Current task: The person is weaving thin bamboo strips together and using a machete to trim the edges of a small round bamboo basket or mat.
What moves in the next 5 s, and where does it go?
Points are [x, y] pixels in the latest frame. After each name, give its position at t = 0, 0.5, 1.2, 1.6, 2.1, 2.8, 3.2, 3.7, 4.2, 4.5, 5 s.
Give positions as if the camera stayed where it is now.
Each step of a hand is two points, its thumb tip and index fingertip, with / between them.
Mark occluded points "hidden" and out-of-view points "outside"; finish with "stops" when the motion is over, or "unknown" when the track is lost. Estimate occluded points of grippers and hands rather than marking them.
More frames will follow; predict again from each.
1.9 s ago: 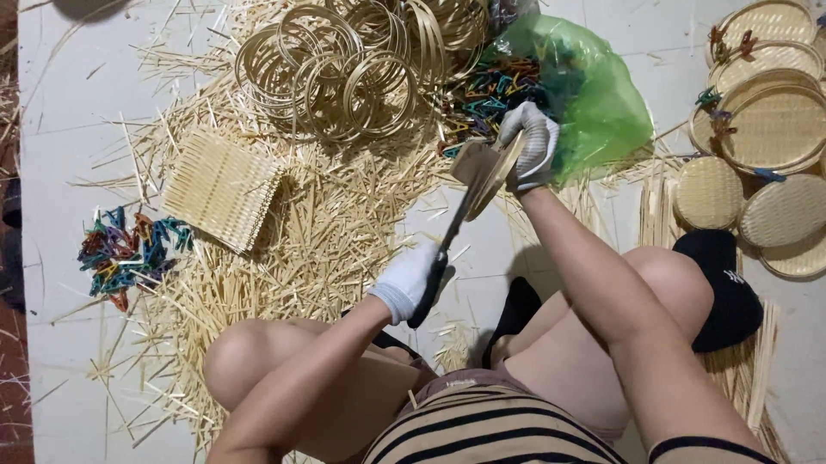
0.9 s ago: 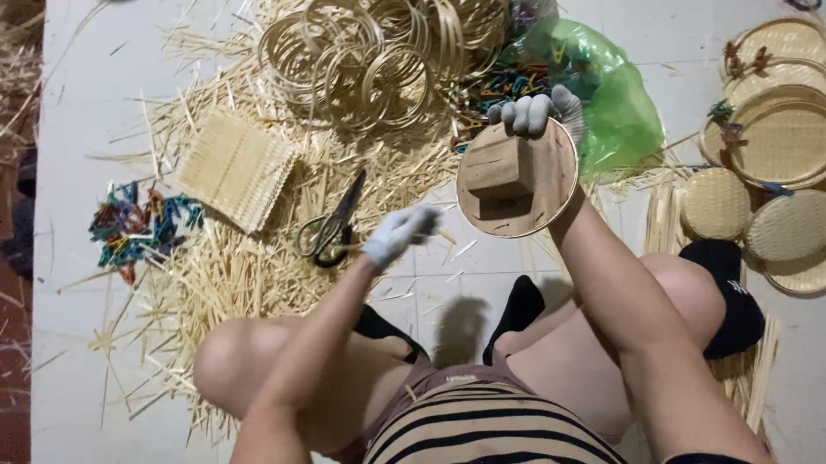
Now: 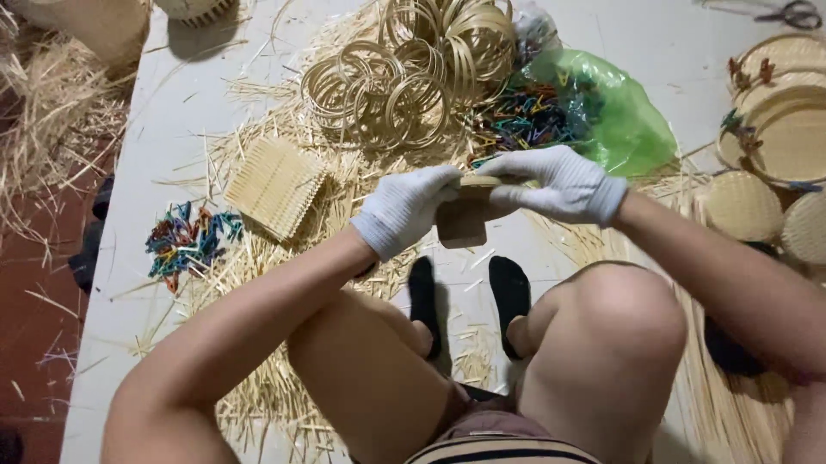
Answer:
round wooden template with block handle: [465, 213] [464, 264] [459, 285] [471, 267] [430, 239] [364, 221] stops
small round woven bamboo tray: [475, 182] hidden hidden [478, 285] [466, 286] [460, 286] [462, 287] [462, 272] [459, 289] stops
left hand: [450, 195]/[458, 177] [452, 240]/[456, 239] [449, 251]/[448, 261] [468, 270]/[461, 243] [430, 245]/[419, 219] [442, 260]/[435, 262] [430, 277]/[424, 276] [433, 267]/[428, 257] [442, 267]/[439, 264] [435, 259]/[432, 258] [435, 255]/[431, 254]
right hand: [495, 193]/[478, 176] [478, 237]/[478, 234] [469, 250]/[473, 261] [477, 251]/[477, 256] [473, 251]/[474, 255] [454, 254]/[457, 255] [484, 265]/[485, 264] [485, 283]/[499, 284] [462, 260]/[463, 259] [483, 271]/[490, 268] [464, 255]/[465, 254]

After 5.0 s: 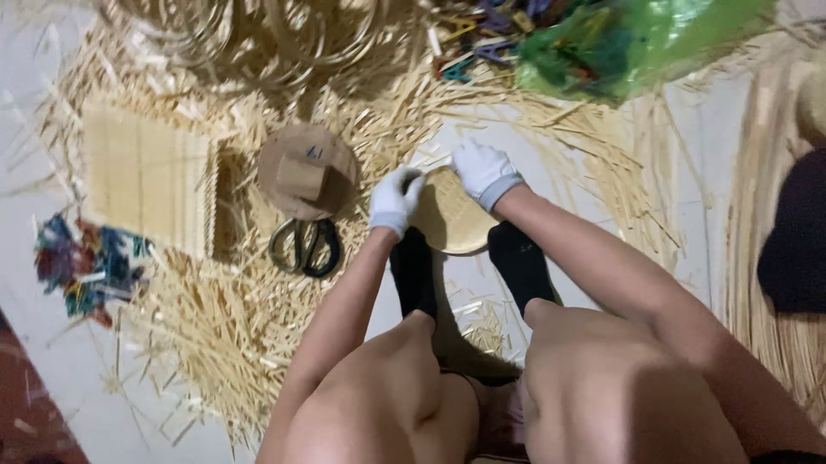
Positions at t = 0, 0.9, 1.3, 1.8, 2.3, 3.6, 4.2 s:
long thin bamboo strip: hidden hidden [745, 152] [753, 131] [544, 147] [544, 151] [457, 174]
left hand: [420, 181]/[416, 177] [421, 187]/[415, 180] [425, 190]/[417, 182] [419, 188]/[414, 181] [419, 197]/[417, 185] [429, 202]/[424, 184] [433, 187]/[431, 181]
right hand: [460, 165]/[463, 159] [710, 182]/[723, 175] [726, 167]/[736, 159] [728, 165]/[734, 153] [500, 170]/[485, 157] [479, 173]/[467, 167] [467, 181]/[468, 173]

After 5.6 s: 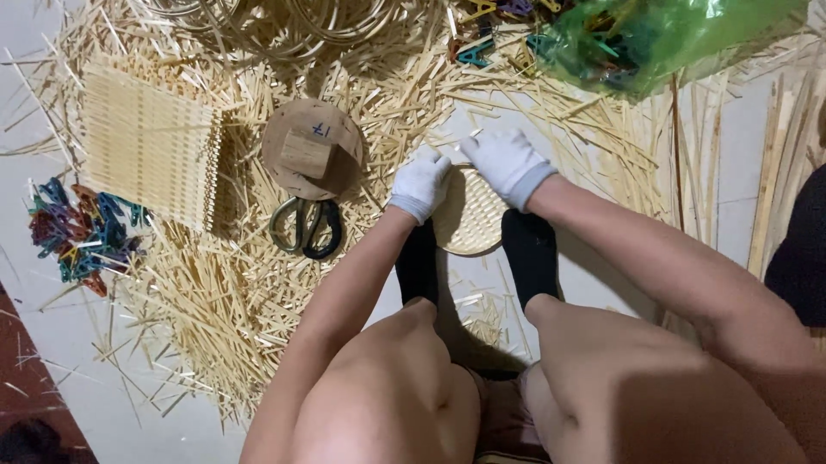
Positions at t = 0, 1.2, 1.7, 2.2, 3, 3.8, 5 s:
small round woven bamboo tray: [469, 209] [485, 188] [481, 196] [481, 201] [472, 196] stops
long thin bamboo strip: [461, 164] [496, 132] [480, 153] [477, 157] [468, 150] hidden hidden
left hand: [447, 175]/[445, 169] [448, 172]/[440, 165] [442, 190]/[436, 187] [452, 172]/[445, 169] [431, 187]/[422, 173] [464, 156]/[473, 142] [463, 158]/[476, 142]
right hand: [479, 159]/[472, 150] [505, 138]/[512, 135] [504, 160]/[503, 148] [493, 163]/[493, 153] [496, 160]/[500, 141] [492, 161]/[491, 150] [486, 159]/[496, 137]

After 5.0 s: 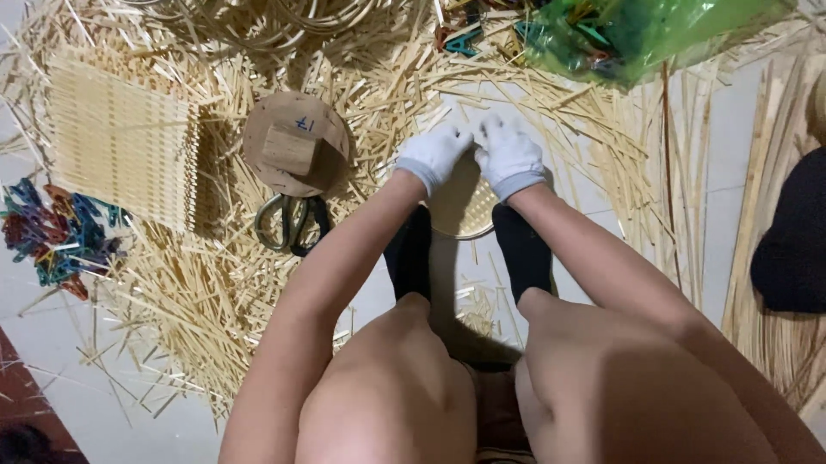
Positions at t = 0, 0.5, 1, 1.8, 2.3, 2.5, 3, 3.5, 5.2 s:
left hand: [454, 151]/[467, 135] [424, 183]/[419, 170] [430, 183]/[423, 172] [438, 176]/[423, 163] [431, 168]/[423, 166] [438, 167]/[421, 175] [440, 163]/[425, 169] [435, 167]/[424, 173] [188, 184]/[137, 216]
right hand: [477, 152]/[486, 130] [476, 162]/[490, 144] [469, 169]/[467, 138] [467, 157]/[468, 151] [478, 159]/[477, 154] [472, 161]/[472, 155] [476, 161]/[470, 152] [486, 170]/[496, 153] unknown

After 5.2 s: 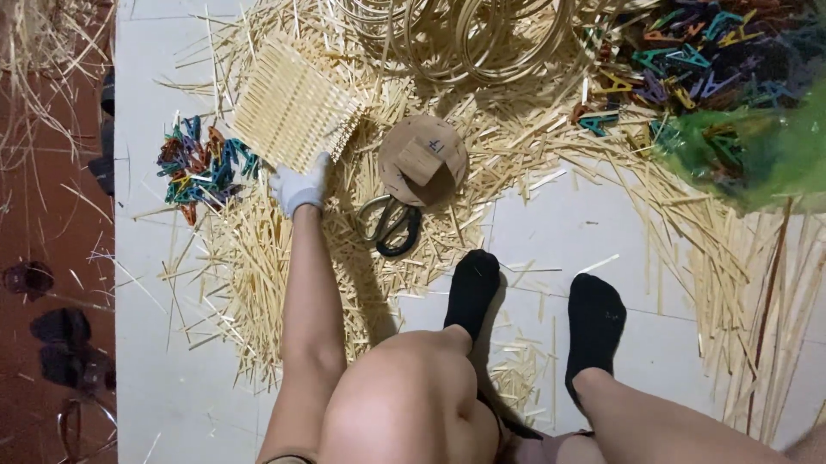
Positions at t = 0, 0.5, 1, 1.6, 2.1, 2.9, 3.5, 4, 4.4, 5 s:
round wooden template with block handle: [423, 161] [423, 161] [423, 161] [415, 157] [508, 227] [533, 245] [538, 243] [536, 244] [543, 249] [537, 266]
square woven bamboo mat: [296, 108] [296, 100] [247, 88] [579, 205] [543, 243] [538, 243] [543, 242] [541, 245] [555, 251] [548, 260]
square woven bamboo mat: hidden hidden [287, 121] [301, 178] stops
left hand: [326, 160]/[275, 167] [323, 159]/[289, 162] [276, 123]/[230, 121] [467, 195]/[452, 163] [521, 241]/[529, 194] [540, 272]/[551, 216] [543, 273]/[555, 215] [540, 272]/[555, 214] [544, 273]/[559, 214] [491, 183]/[491, 174]

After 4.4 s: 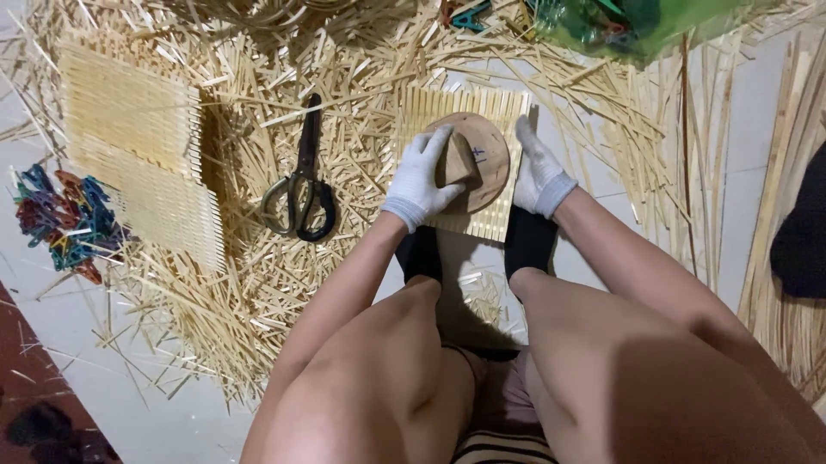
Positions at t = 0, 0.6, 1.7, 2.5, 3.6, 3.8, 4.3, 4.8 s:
round wooden template with block handle: [463, 162] [465, 182] [494, 138] [477, 171] [490, 149] [492, 157] [489, 164] [486, 180]
square woven bamboo mat: [461, 164] [459, 176] [493, 128] [472, 160] [488, 138] [492, 146] [485, 152] [480, 168]
short thin bamboo strips: hidden hidden [415, 145] [392, 162] [407, 147] [344, 129] [348, 89] [391, 77]
left hand: [460, 190]/[448, 124] [361, 122]/[361, 112] [407, 193]/[402, 190] [376, 131]/[380, 122] [406, 189]/[404, 187] [346, 170]/[349, 167] [361, 139]/[364, 129] [394, 132]/[396, 128]
right hand: [520, 120]/[478, 136] [491, 171]/[479, 158] [529, 132]/[516, 120] [505, 159]/[494, 144] [520, 139]/[512, 118] [521, 144]/[510, 119] [517, 150]/[505, 124] [511, 165]/[497, 145]

